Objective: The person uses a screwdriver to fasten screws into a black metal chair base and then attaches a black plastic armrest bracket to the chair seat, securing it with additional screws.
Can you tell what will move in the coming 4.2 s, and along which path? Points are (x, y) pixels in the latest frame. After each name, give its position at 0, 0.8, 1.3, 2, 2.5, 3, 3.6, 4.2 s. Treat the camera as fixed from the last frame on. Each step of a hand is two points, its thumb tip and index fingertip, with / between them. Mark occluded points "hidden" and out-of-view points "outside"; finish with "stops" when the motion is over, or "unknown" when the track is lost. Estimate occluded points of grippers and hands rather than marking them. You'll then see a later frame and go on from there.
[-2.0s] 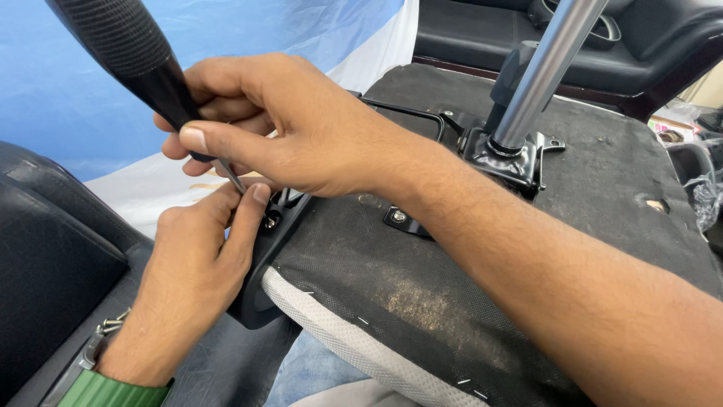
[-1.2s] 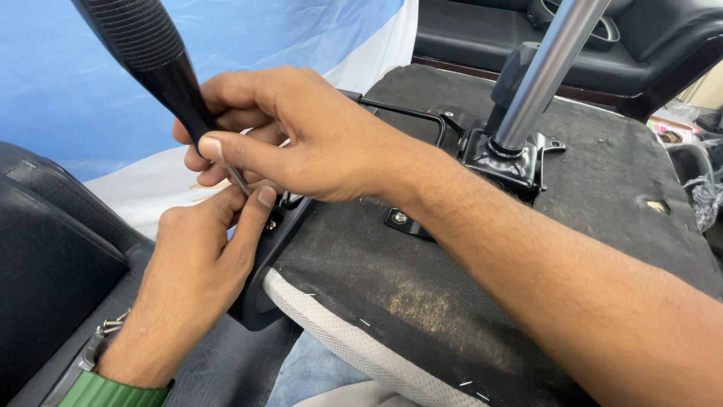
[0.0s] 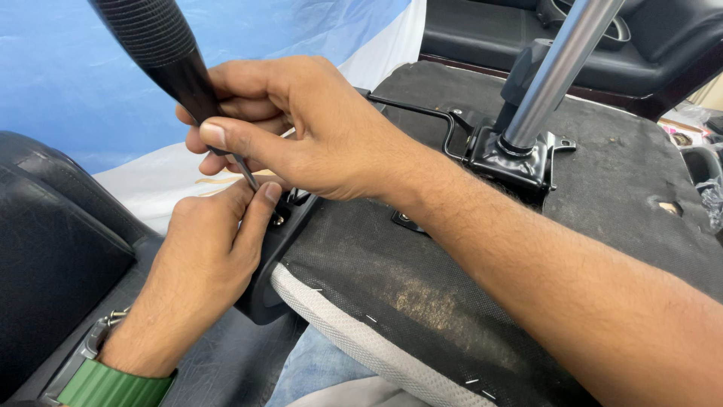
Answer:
black-handled screwdriver: (183, 79) (155, 88) (189, 90) (198, 84) (200, 83) (223, 83) (229, 87) (235, 87)
left hand: (275, 188)/(272, 206) (286, 197)/(278, 205) (282, 198)/(279, 214) (308, 241)/(286, 183) (305, 237)/(287, 188) (304, 239)/(286, 201) (302, 239)/(286, 192) (302, 240)/(286, 194)
right hand: (208, 131)/(183, 95) (187, 146)/(167, 99) (205, 130)/(183, 96) (209, 124)/(190, 92) (211, 125)/(193, 89) (231, 117)/(210, 93) (200, 126)/(213, 99) (218, 115)/(229, 89)

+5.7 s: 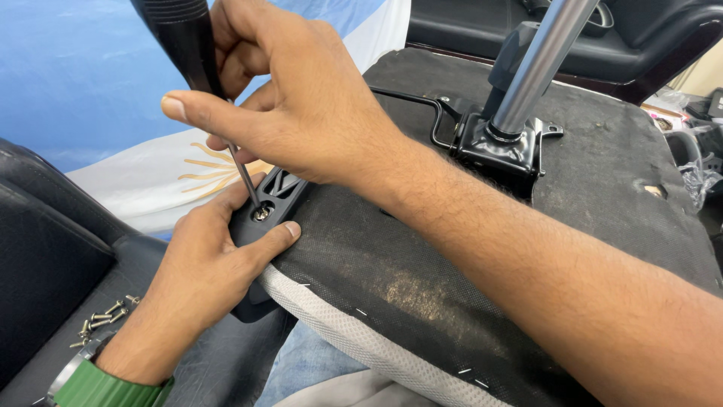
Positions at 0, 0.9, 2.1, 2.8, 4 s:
black-handled screwdriver: (201, 68) (200, 71) (204, 58) (190, 56) (178, 102)
left hand: (293, 230)/(271, 180) (283, 211)/(264, 169) (262, 200)/(255, 180) (260, 200)/(253, 181) (116, 365)/(118, 358)
right hand: (179, 101)/(206, 49) (178, 101)/(200, 80) (210, 110)/(194, 67) (197, 111)/(181, 56) (162, 125)/(166, 87)

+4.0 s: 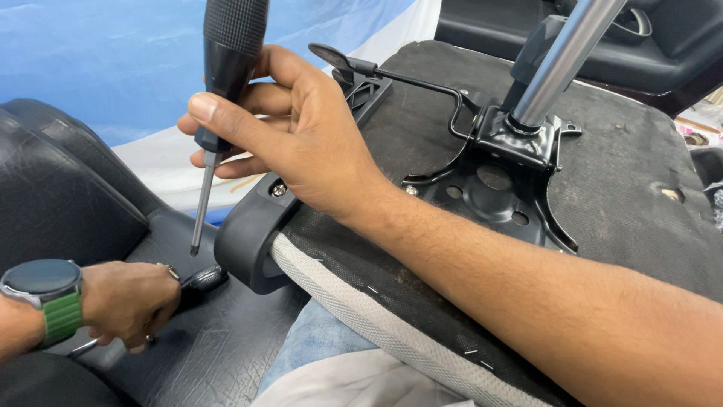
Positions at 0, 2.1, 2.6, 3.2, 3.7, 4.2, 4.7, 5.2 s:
black-handled screwdriver: (225, 86) hidden outside outside outside outside outside outside
left hand: (136, 341)/(138, 334) (365, 44)/(358, 44) (376, 66)/(371, 66) (371, 75)/(367, 76) (368, 78)/(366, 78) (367, 79)/(363, 81) (365, 78)/(360, 79) (366, 78)/(353, 80)

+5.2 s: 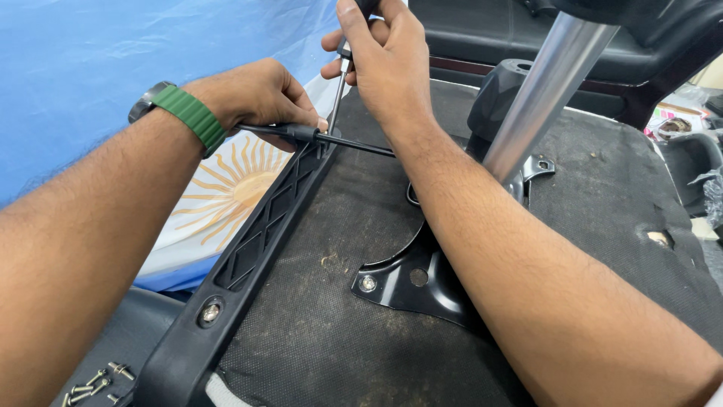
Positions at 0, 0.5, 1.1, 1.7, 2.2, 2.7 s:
black-handled screwdriver: (352, 34) (348, 41) (353, 38) (351, 44) (351, 46) (347, 52)
left hand: (321, 125)/(310, 127) (318, 123)/(315, 123) (318, 127)/(323, 117) (310, 125)/(321, 118) (311, 126)/(322, 121) (316, 133)/(308, 116)
right hand: (346, 3)/(346, 2) (346, 5)/(344, 6) (350, 3)/(349, 5) (350, 5)/(351, 3) (350, 9)/(350, 6) (350, 13)/(344, 25)

